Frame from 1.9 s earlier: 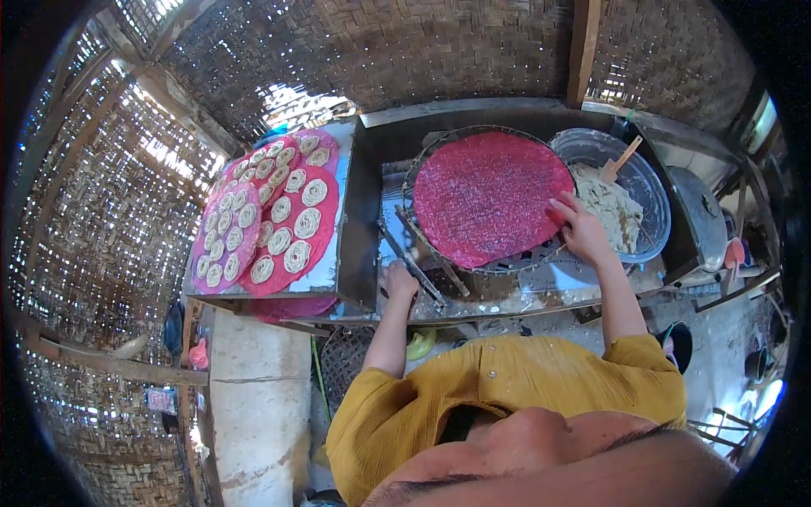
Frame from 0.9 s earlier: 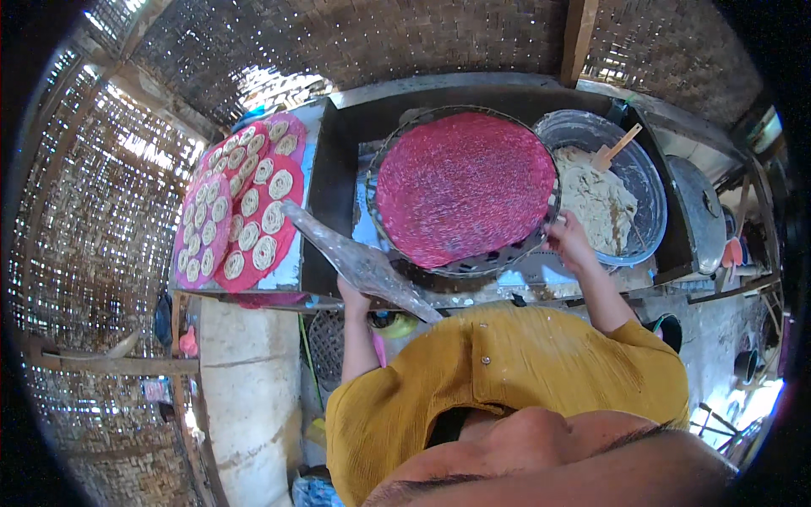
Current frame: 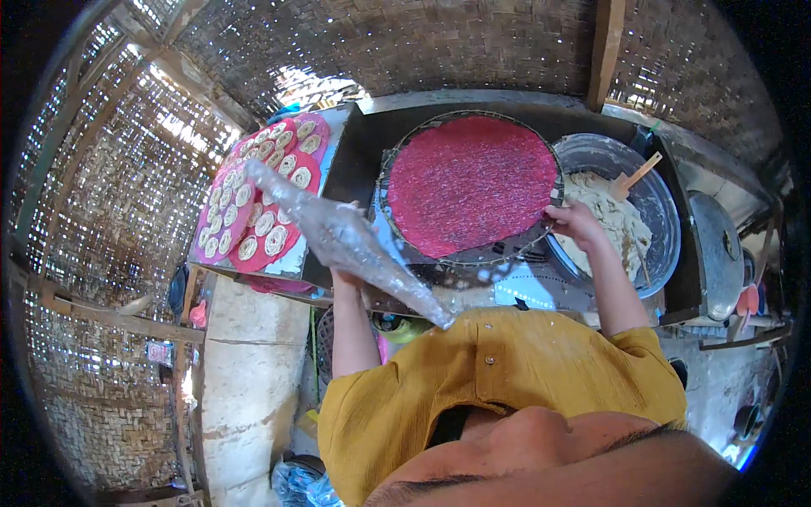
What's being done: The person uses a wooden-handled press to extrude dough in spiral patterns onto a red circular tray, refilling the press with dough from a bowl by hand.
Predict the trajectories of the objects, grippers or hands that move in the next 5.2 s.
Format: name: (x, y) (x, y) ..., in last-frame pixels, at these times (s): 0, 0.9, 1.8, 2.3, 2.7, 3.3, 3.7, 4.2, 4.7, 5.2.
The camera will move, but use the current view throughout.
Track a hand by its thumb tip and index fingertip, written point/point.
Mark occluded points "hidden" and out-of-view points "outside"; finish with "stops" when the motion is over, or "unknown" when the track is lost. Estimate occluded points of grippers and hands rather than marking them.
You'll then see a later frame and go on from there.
press lower handle with metal barrel: (343, 248) (461, 195) (433, 200) (433, 202) (454, 199) (465, 182) (454, 184) (426, 181) (401, 183) (399, 187)
wooden press handle with plunger: (347, 238) (490, 147) (445, 180) (448, 186) (478, 184) (488, 165) (473, 159) (431, 160) (401, 161) (402, 166)
left hand: (342, 224)/(347, 208) (383, 134)/(379, 65) (317, 141)/(343, 133) (314, 144)/(338, 142) (450, 170)/(465, 169) (460, 194)/(468, 194) (382, 141)/(404, 128) (315, 133)/(342, 104) (279, 148)/(304, 113) (278, 152)/(298, 122)
right hand: (551, 206)/(550, 203) (570, 182)/(520, 230) (514, 222)/(523, 233) (520, 234)/(526, 235) (533, 232)/(536, 231) (532, 219)/(535, 220) (522, 207)/(523, 215) (472, 167)/(484, 200) (459, 182)/(484, 196) (462, 191)/(485, 198)

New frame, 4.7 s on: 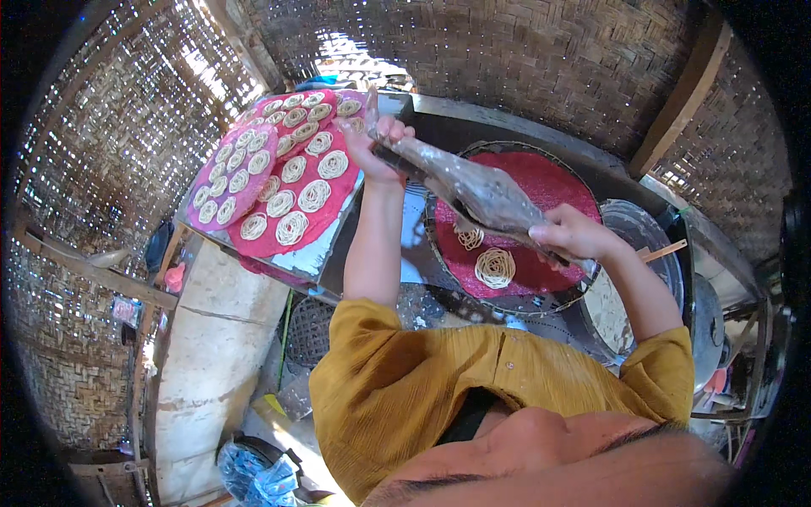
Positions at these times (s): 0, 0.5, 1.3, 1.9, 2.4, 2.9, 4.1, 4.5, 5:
press lower handle with metal barrel: (473, 213) (471, 218) (495, 212) (525, 222) (546, 238) (557, 246) (566, 250) (603, 235) (634, 168)
wooden press handle with plunger: (489, 194) (491, 202) (517, 202) (549, 207) (564, 226) (579, 239) (588, 249) (620, 233) (659, 177)
left hand: (333, 125)/(373, 93) (330, 130)/(367, 102) (482, 198)/(493, 203) (428, 112)/(479, 111) (462, 121)/(499, 109) (458, 117)/(504, 107) (562, 222)/(564, 246) (547, 250)/(542, 239) (644, 180)/(626, 162)
right hand: (536, 233)/(546, 250) (538, 244)/(549, 254) (554, 250)/(554, 251) (585, 259)/(577, 273) (600, 255)/(594, 289) (617, 277)/(610, 301) (618, 293)/(618, 308) (635, 279)/(625, 296) (676, 228)/(663, 237)

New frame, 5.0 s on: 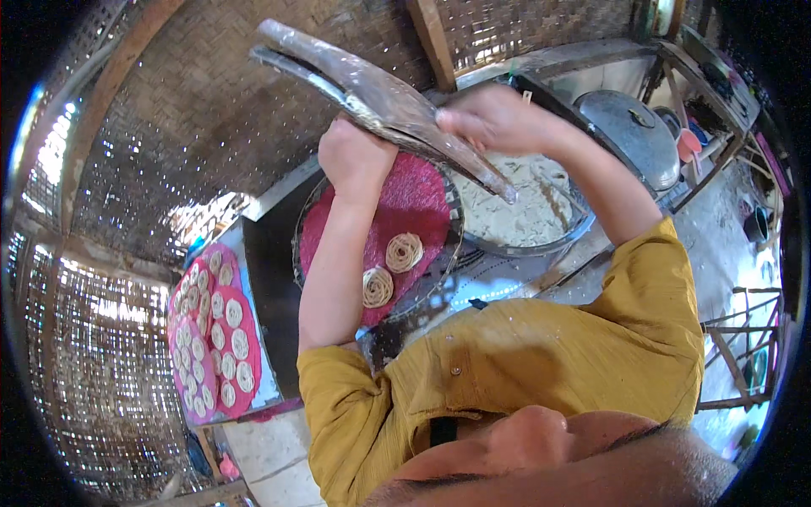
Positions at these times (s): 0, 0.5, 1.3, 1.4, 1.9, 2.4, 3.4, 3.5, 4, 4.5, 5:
press lower handle with metal barrel: (369, 123) (472, 193) (284, 224) (263, 257) (224, 324) (227, 319) (488, 194) (489, 194) (480, 182) (469, 174) (453, 159)
wooden press handle with plunger: (390, 104) (516, 141) (422, 151) (390, 178) (330, 263) (345, 268) (515, 222) (518, 223) (511, 215) (503, 213) (496, 213)
dough-coated knife with brown handle: hidden hidden (549, 184) (549, 187) (572, 187) (554, 194) (558, 112) (557, 117) (591, 102) (574, 109) (558, 99)
left hand: (395, 115)/(370, 121) (460, 210)/(453, 193) (294, 205)/(291, 172) (265, 237)/(265, 203) (225, 331)/(223, 294) (236, 319)/(233, 277) (502, 186)/(483, 164) (505, 183)/(485, 163) (489, 171)/(471, 157) (486, 156)/(472, 146) (476, 156)/(461, 139)
right hand: (438, 124)/(462, 132) (499, 143)/(484, 78) (548, 194)/(555, 186) (558, 205)/(562, 199) (583, 195)/(584, 196) (561, 208)/(564, 202) (569, 129)/(562, 116) (561, 136)/(551, 122) (614, 106)/(618, 95) (591, 118)/(596, 110) (582, 105)/(582, 94)

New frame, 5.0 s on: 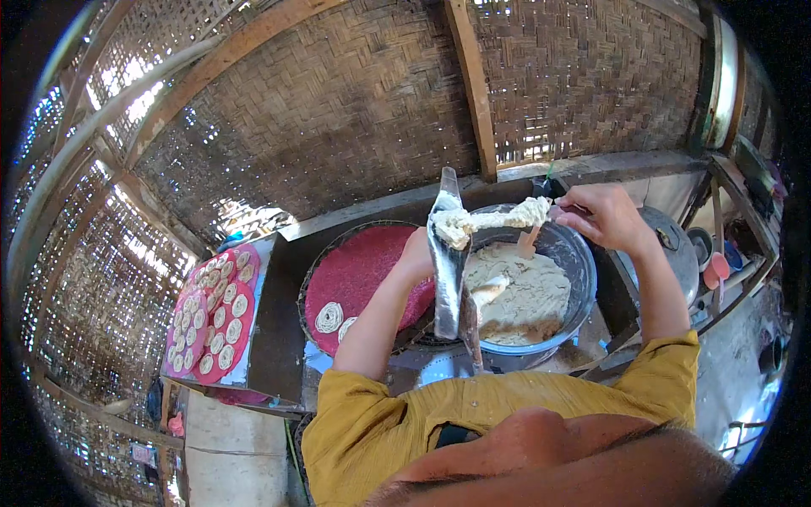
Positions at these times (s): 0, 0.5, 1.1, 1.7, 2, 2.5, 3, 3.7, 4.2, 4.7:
press lower handle with metal barrel: (447, 247) (469, 256) (465, 228) (435, 212) (462, 225) (316, 247) (317, 304) (335, 292) (318, 285) (344, 274)
wooden press handle with plunger: (471, 304) (490, 297) (501, 279) (484, 282) (497, 282) (426, 275) (400, 269) (330, 266) (365, 249) (355, 240)
dough-coated knife with brown handle: (542, 212) (532, 212) (498, 214) (513, 254) (518, 218) hidden hidden hidden hidden (457, 316)
left hand: (467, 250)/(461, 231) (481, 253)/(469, 239) (465, 214)/(470, 200) (443, 205)/(449, 204) (457, 212)/(464, 201) (360, 247)/(351, 225) (337, 299)/(336, 253) (373, 316)/(358, 276) (265, 269)/(289, 207) (276, 223)/(285, 202)
right hand: (564, 221)/(570, 209) (515, 242)/(517, 228) (523, 232)/(522, 227) (526, 255)/(532, 242) (525, 231)/(530, 221) (543, 283)/(543, 253) (431, 280)/(395, 259) (361, 320)/(330, 275) (399, 297)/(377, 308) (403, 254)/(398, 279)

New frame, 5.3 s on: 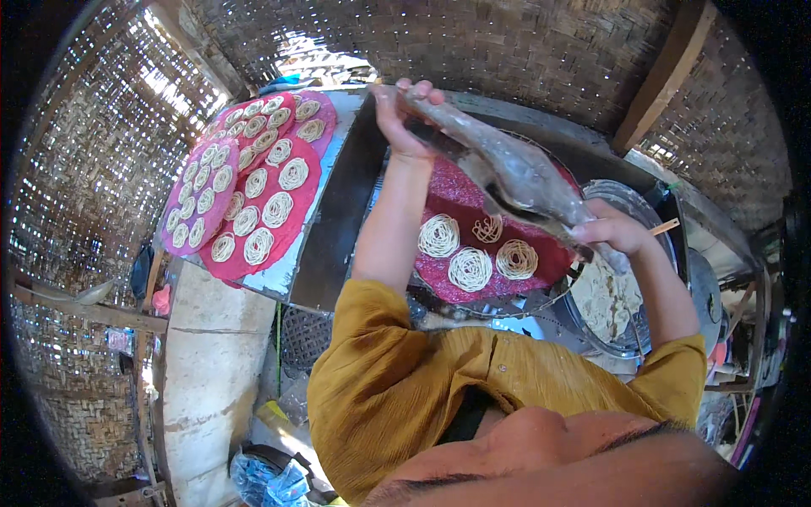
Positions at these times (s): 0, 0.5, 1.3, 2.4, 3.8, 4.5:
press lower handle with metal barrel: (503, 203) (497, 200) (506, 214) (588, 209) (528, 262) (546, 281)
wooden press handle with plunger: (523, 177) (519, 184) (530, 203) (627, 208) (559, 257) (576, 274)
left hand: (367, 93)/(400, 90) (346, 97)/(371, 96) (503, 187)/(511, 197) (396, 230)/(364, 198) (399, 136)/(458, 89) (457, 139)/(525, 139)
right hand: (578, 240)/(565, 239) (569, 255)/(556, 234) (577, 279)/(566, 253) (636, 295)/(612, 272) (598, 325)/(593, 320) (610, 346)/(599, 320)

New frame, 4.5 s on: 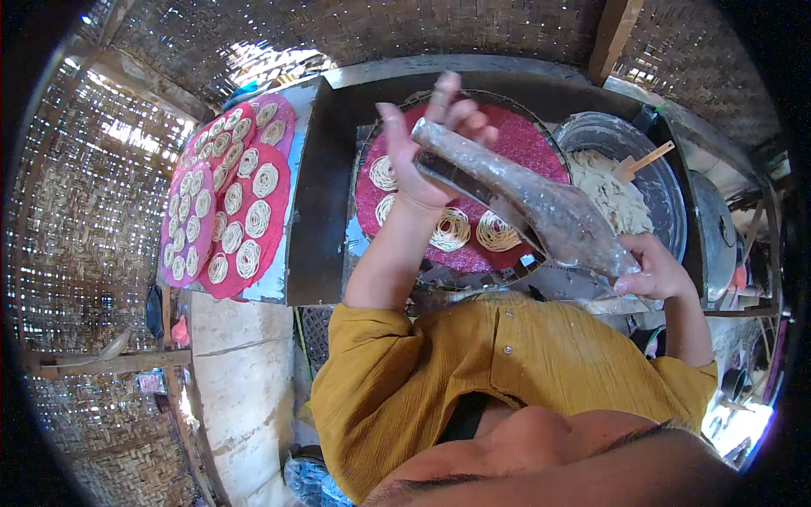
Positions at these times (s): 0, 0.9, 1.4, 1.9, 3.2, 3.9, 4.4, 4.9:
press lower handle with metal barrel: (530, 233) (545, 183) (501, 158) (483, 148) (500, 163) (535, 174) (546, 181) (569, 181)
wooden press handle with plunger: (561, 219) (575, 171) (516, 136) (497, 128) (522, 151) (558, 157) (564, 170) (587, 170)
left hand: (397, 106)/(472, 86) (498, 176)/(486, 154) (359, 65)/(406, 34) (322, 73)/(364, 30) (496, 151)/(507, 157) (388, 43)/(457, 17) (424, 66)/(467, 47) (405, 47)/(461, 25)
right hand: (617, 293)/(602, 264) (617, 246)/(605, 235) (567, 170)/(563, 199) (559, 175)/(571, 193) (574, 204)/(579, 207) (615, 201)/(599, 228) (604, 200)/(609, 233) (632, 211)/(628, 223)

